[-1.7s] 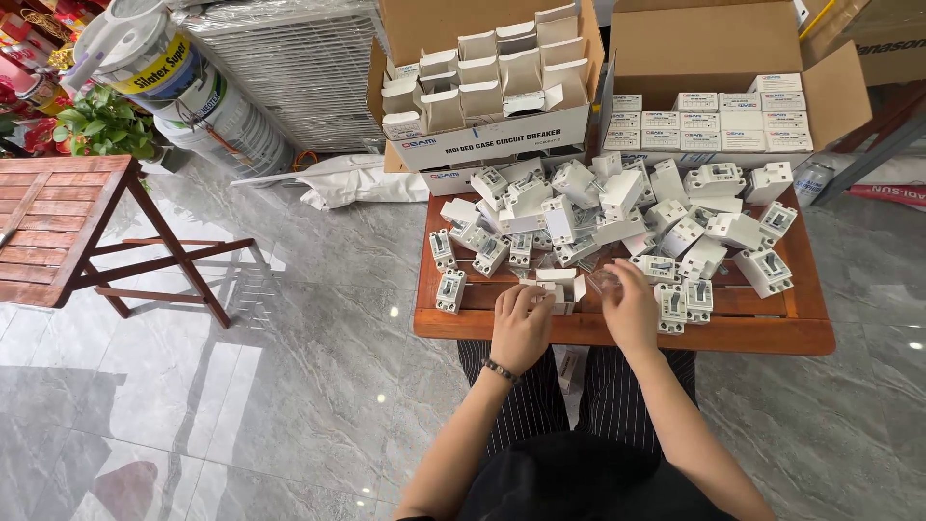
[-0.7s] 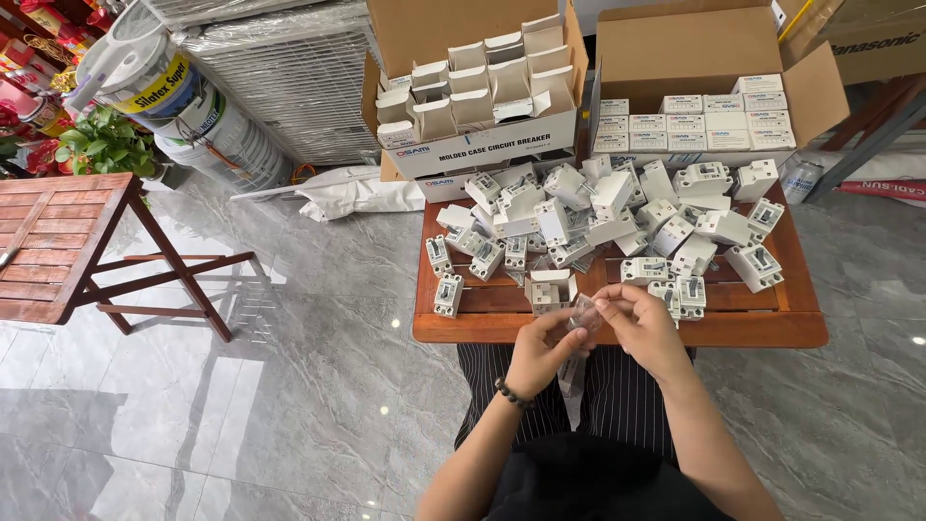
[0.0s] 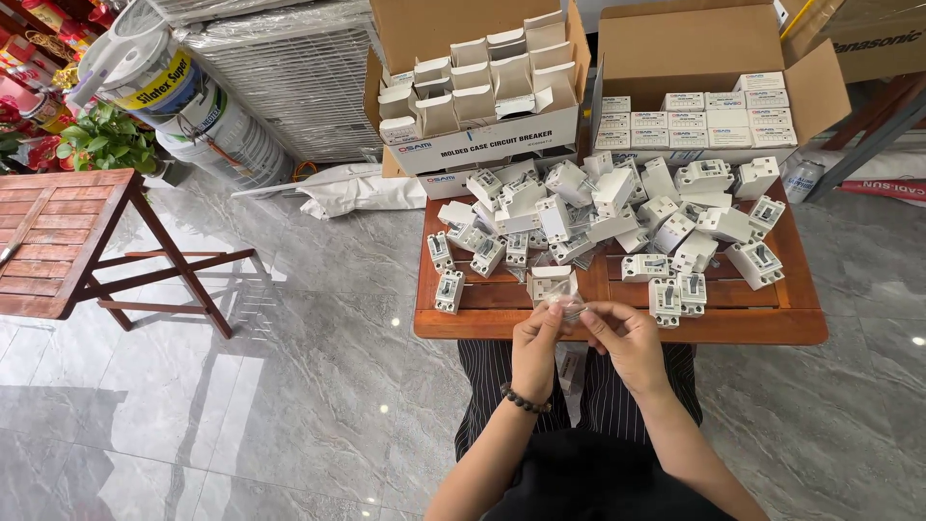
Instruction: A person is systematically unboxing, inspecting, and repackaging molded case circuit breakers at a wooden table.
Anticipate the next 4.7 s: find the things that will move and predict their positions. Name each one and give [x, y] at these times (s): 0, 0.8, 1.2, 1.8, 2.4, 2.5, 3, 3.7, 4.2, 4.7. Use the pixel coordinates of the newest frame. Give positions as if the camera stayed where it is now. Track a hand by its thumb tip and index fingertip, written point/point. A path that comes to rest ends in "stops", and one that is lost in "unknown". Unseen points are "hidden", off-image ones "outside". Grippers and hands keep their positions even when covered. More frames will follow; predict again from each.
small clear plastic bag of screws: [569, 310] [579, 305] [576, 307] [594, 323] [576, 314] [575, 313] [575, 323] [563, 298] hidden hidden
left hand: [558, 306]/[571, 331] [585, 318]/[580, 314] [567, 308]/[570, 308] [587, 332]/[592, 327] [569, 315]/[562, 319] [568, 317]/[561, 319] [572, 324]/[570, 310] [559, 294]/[558, 292] [563, 298]/[564, 279] [515, 292]/[512, 280]
right hand: [584, 315]/[581, 310] [593, 317]/[588, 318] [594, 317]/[588, 308] [600, 313]/[589, 298] [583, 328]/[580, 302] [581, 327]/[579, 305] [577, 327]/[576, 312] [574, 295]/[582, 288] [575, 298]/[576, 287] [572, 289]/[567, 287]

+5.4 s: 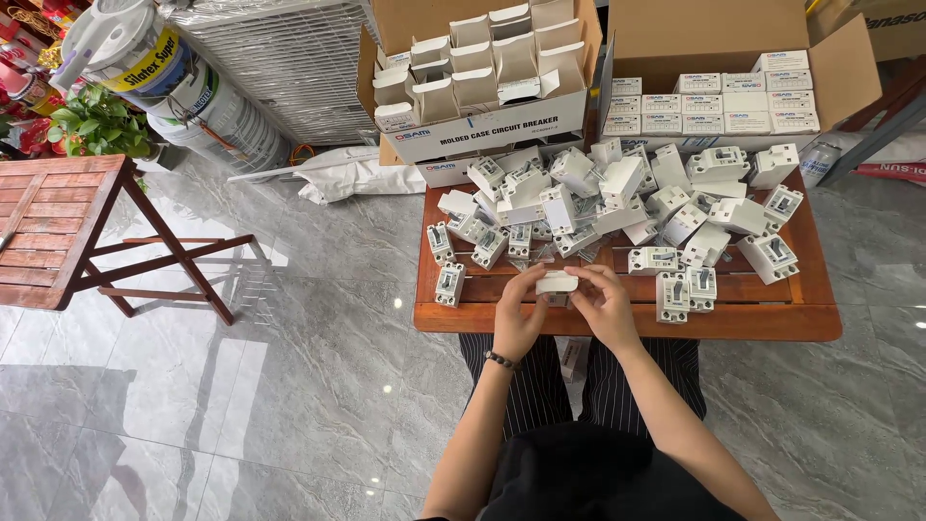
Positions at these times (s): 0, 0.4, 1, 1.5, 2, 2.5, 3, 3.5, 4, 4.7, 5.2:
small white cardboard breaker box: [557, 285] [557, 284] [555, 283] [555, 282] [555, 282] [544, 283] [565, 296] [674, 36] [658, 70] [654, 92] [653, 87]
left hand: [544, 293]/[546, 269] [539, 293]/[549, 280] [543, 295]/[550, 283] [547, 291]/[548, 285] [546, 292]/[548, 286] [541, 298]/[546, 289] [510, 287]/[506, 263] [523, 289]/[520, 274] [526, 294]/[524, 282] [530, 296]/[528, 284] [532, 295]/[534, 288]
right hand: [572, 290]/[569, 267] [572, 292]/[569, 275] [569, 284]/[565, 276] [567, 290]/[565, 275] [572, 288]/[564, 280] [553, 297]/[539, 278] [557, 316]/[557, 281] [668, 55]/[681, 7] [653, 78]/[671, 39] [631, 103]/[648, 79] [622, 147]/[644, 115]

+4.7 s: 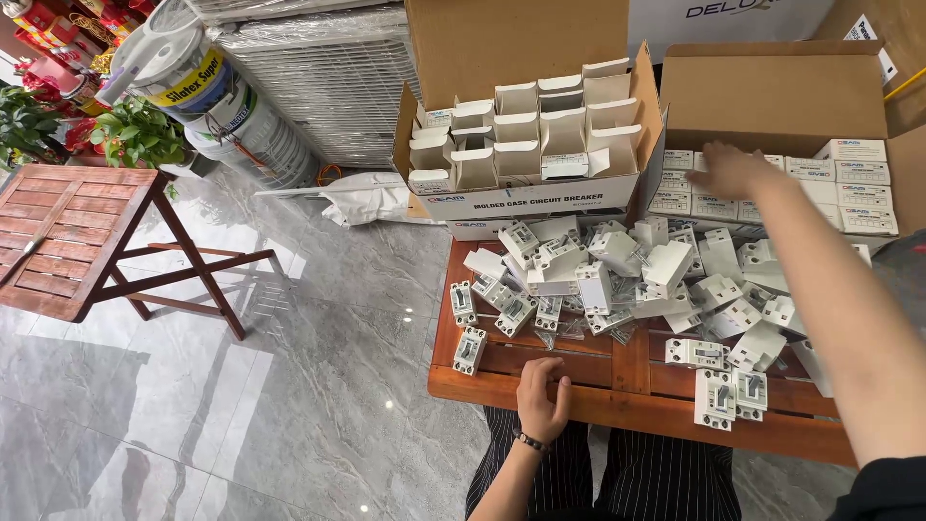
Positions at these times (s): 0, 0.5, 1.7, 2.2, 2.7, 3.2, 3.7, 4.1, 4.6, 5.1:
small white cardboard breaker box: [430, 181] [430, 181] [430, 181] [426, 169] [411, 152] [532, 384] [554, 383] [543, 384] [544, 376] [544, 385]
white circuit breaker: [661, 302] [661, 302] [645, 341] [642, 346] [639, 353] stops
small clear plastic bag of screws: [572, 327] [572, 327] [593, 360] stops
left hand: [564, 377]/[562, 363] [566, 376]/[568, 367] [580, 367]/[584, 363] [438, 182]/[433, 155] [373, 126]/[371, 119] [510, 351]/[523, 354] [525, 357]/[540, 366] [485, 396]/[506, 377] [498, 404]/[510, 381] [498, 399]/[513, 386]
right hand: [685, 172]/[705, 146] [674, 220]/[700, 186] [613, 370]/[625, 337] [618, 371]/[624, 339] [616, 373]/[624, 341] [617, 379]/[635, 342] [563, 415]/[577, 384] [568, 401]/[554, 387] [647, 376]/[640, 334] [652, 379]/[655, 346]

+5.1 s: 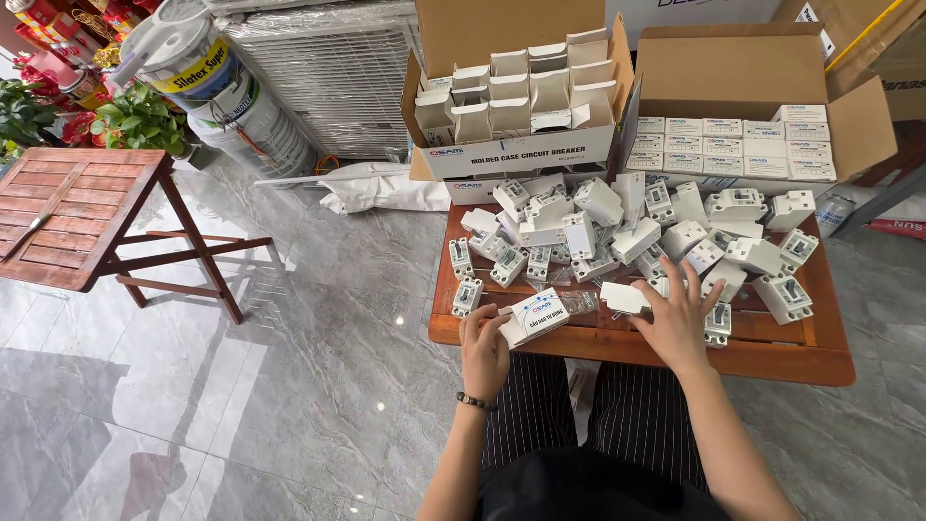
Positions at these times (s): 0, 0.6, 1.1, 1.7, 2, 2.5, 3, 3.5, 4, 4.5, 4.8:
white circuit breaker: [625, 298] [610, 335] [602, 341] [615, 348] [617, 348] [603, 336] [606, 342] [604, 352] [607, 344] [609, 332] [613, 331]
left hand: [495, 334]/[509, 320] [597, 353]/[587, 297] [586, 352]/[577, 298] [607, 367]/[600, 323] [609, 366]/[604, 327] [583, 344]/[582, 304] [582, 351]/[572, 322] [569, 326]/[566, 357] [607, 353]/[574, 341] [601, 352]/[586, 322] [596, 353]/[592, 317]
right hand: [634, 320]/[636, 287] [624, 355]/[630, 304] [615, 367]/[618, 327] [653, 333]/[630, 327] [656, 331]/[629, 313] [627, 366]/[623, 325] [650, 349]/[623, 344] [643, 334]/[625, 383] [641, 328]/[597, 348] [644, 335]/[625, 309] [614, 363]/[637, 303]

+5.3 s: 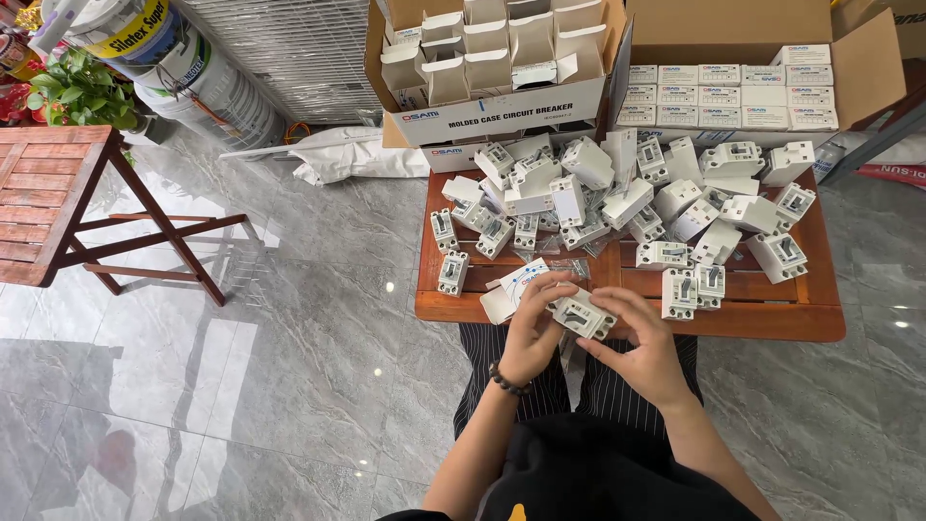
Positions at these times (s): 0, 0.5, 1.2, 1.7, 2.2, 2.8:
left hand: [555, 320]/[577, 290] [566, 302]/[577, 295] [617, 332]/[572, 304] [589, 328]/[581, 297] [609, 330]/[566, 308] [564, 326]/[576, 290]
right hand: [579, 344]/[591, 300] [588, 336]/[597, 293] [585, 341]/[588, 292] [595, 343]/[609, 291] [586, 344]/[592, 308] [600, 337]/[616, 296]

